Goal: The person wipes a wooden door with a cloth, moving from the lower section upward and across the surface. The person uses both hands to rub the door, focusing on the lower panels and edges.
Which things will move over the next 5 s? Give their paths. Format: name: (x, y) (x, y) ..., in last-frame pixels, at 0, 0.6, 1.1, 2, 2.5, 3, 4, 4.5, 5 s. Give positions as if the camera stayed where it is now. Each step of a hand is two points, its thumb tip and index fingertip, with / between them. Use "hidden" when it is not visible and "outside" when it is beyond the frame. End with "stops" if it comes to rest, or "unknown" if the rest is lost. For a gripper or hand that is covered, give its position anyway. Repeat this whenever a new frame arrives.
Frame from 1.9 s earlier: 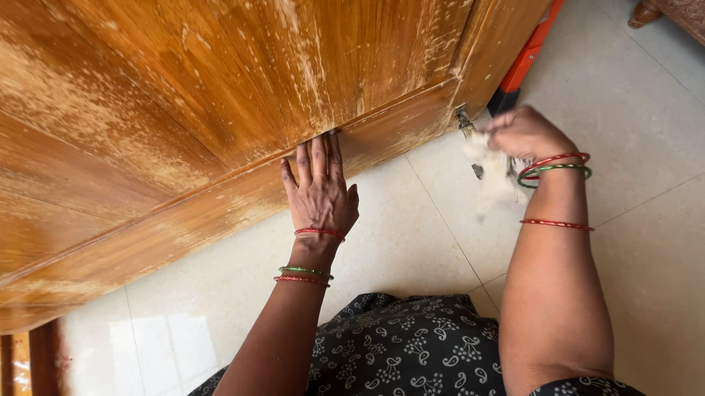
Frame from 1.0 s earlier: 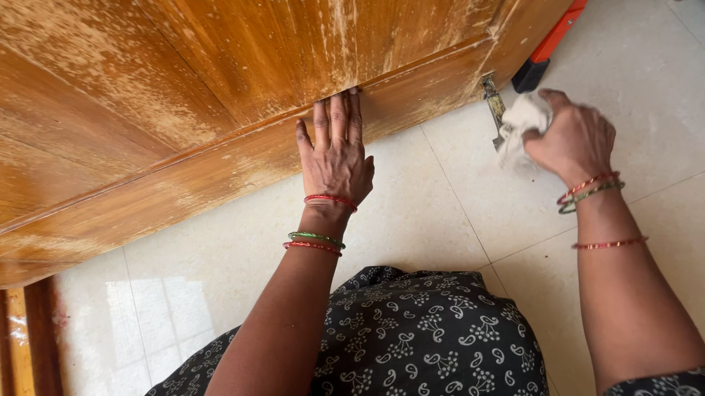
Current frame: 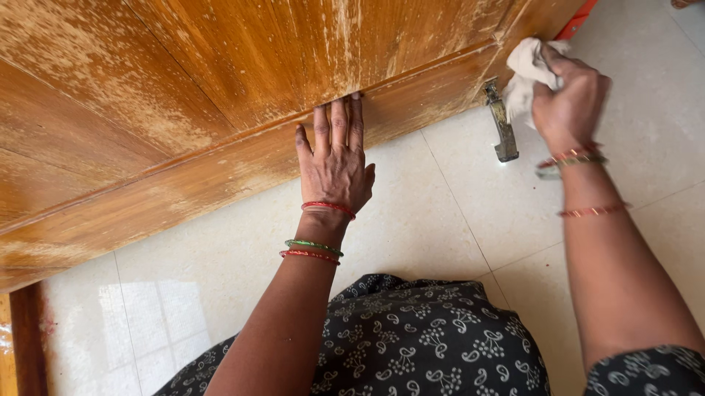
crumpled off-white cloth: (529, 75) (481, 103) (420, 141) (476, 79) (453, 84) (326, 130) (206, 214) (168, 186) (206, 144)
left hand: (372, 169)/(353, 96) (372, 167)/(351, 94) (375, 170)/(353, 95) (375, 166)/(354, 89) (381, 179)/(362, 95) (250, 255)/(208, 187) (208, 221)/(199, 187) (160, 216)/(155, 191) (115, 238)/(98, 213)
right hand: (535, 83)/(538, 60) (483, 130)/(493, 110) (421, 158)/(420, 156) (490, 97)/(505, 71) (400, 112)/(449, 70) (284, 160)/(315, 127) (194, 228)/(161, 214) (191, 201)/(124, 185) (207, 189)/(152, 165)

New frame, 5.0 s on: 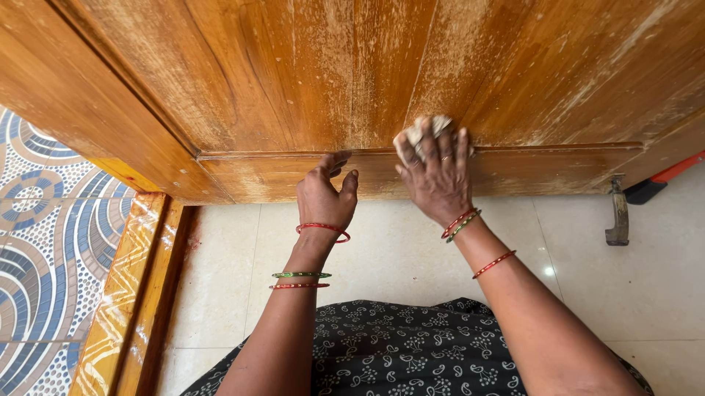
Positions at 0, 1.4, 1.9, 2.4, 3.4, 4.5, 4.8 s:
crumpled off-white cloth: (430, 137) (454, 131) (358, 137) (512, 111) (200, 157) (141, 162) (160, 211)
left hand: (354, 172)/(348, 154) (291, 191)/(265, 153) (274, 201)/(238, 165) (254, 222)/(206, 184) (157, 188)/(101, 183) (80, 204)/(21, 213) (191, 184)/(138, 163)
right hand: (396, 169)/(406, 136) (401, 156)/(453, 111) (342, 172)/(301, 158) (499, 149)/(450, 133) (203, 182)/(162, 169) (146, 190)/(110, 175) (228, 174)/(193, 158)

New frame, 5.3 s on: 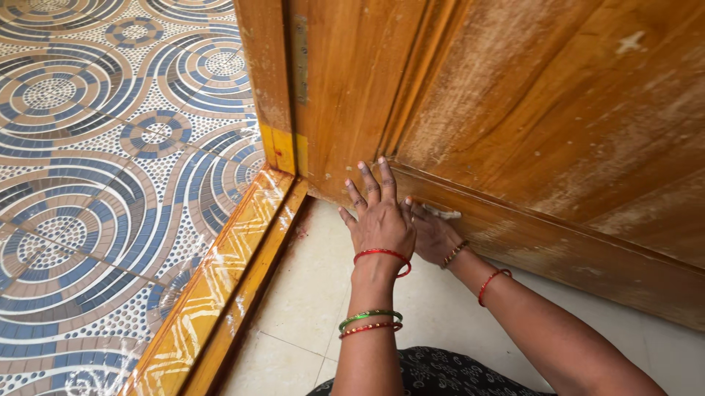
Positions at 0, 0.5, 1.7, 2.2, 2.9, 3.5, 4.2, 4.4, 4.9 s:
crumpled off-white cloth: (432, 212) (487, 235) (512, 237) (568, 286) (599, 262) (639, 292) (662, 302) outside (539, 283)
left hand: (409, 199)/(381, 160) (441, 234)/(425, 192) (454, 256)/(456, 215) (482, 269)/(476, 218) (487, 276)/(488, 226) (496, 280)/(499, 229) (497, 280)/(507, 234) (497, 274)/(502, 227) (505, 270)/(509, 222)
right hand: (405, 234)/(396, 210) (482, 257)/(456, 236) (511, 243)/(478, 229) (542, 298)/(529, 281) (555, 269)/(609, 248) (629, 292)/(674, 288) (677, 308)/outside outside (550, 284)/(549, 282)

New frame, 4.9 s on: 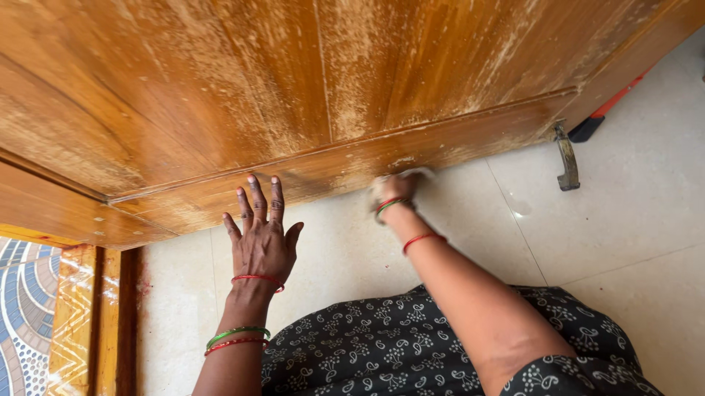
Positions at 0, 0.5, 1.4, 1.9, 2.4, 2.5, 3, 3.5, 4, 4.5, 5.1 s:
crumpled off-white cloth: (401, 180) (433, 160) (280, 172) (479, 76) (281, 150) (263, 166) (133, 38) (98, 206) outside outside outside
left hand: (301, 223)/(274, 178) (294, 221)/(260, 176) (193, 218)/(142, 180) (186, 225)/(122, 187) (176, 223)/(86, 185) (161, 224)/(64, 189) (80, 237)/outside (8, 263)/outside outside outside outside
right hand: (407, 176)/(411, 173) (447, 147)/(456, 143) (298, 200)/(273, 178) (462, 103)/(455, 78) (279, 173)/(233, 157) (271, 192)/(212, 185) (165, 97)/(73, 31) (117, 238)/(62, 225) outside outside outside

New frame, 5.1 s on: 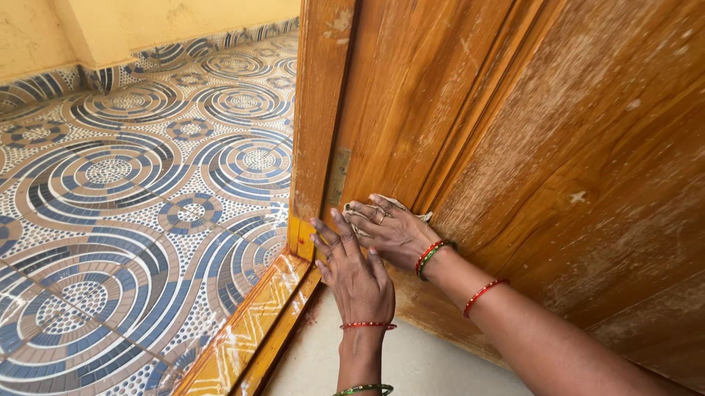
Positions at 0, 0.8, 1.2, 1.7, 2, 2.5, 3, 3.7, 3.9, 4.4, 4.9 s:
crumpled off-white cloth: (377, 216) (478, 70) outside (607, 61) (531, 190) outside outside outside outside outside outside
left hand: (373, 251)/(332, 212) (409, 293)/(400, 246) (427, 319)/(421, 268) (496, 311)/(492, 229) (503, 260)/(513, 150) (462, 123)/(465, 17) (460, 114)/(438, 2) (427, 103)/(425, 34) (432, 102)/(427, 39) (431, 98)/(426, 20) (457, 136)/(418, 25)
right hand: (369, 244)/(344, 225) (482, 102)/(461, 94) outside (556, 123)/(573, 39) (540, 224)/(495, 180) (689, 43)/outside outside outside outside outside outside

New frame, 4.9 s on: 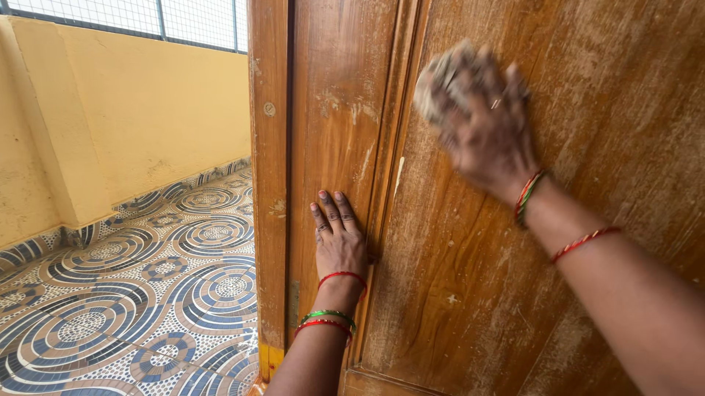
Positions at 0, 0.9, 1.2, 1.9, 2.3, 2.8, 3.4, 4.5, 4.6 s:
crumpled off-white cloth: (457, 84) (564, 125) (533, 270) outside (661, 320) outside outside outside outside
left hand: (376, 257)/(334, 196) (384, 240)/(335, 193) (454, 218)/(449, 160) (606, 205)/(629, 150) (667, 181)/outside (685, 233)/outside outside outside outside
right hand: (452, 126)/(433, 81) (523, 170)/(535, 124) (512, 310)/(498, 279) (697, 169)/outside (658, 336)/(631, 321) outside outside outside outside

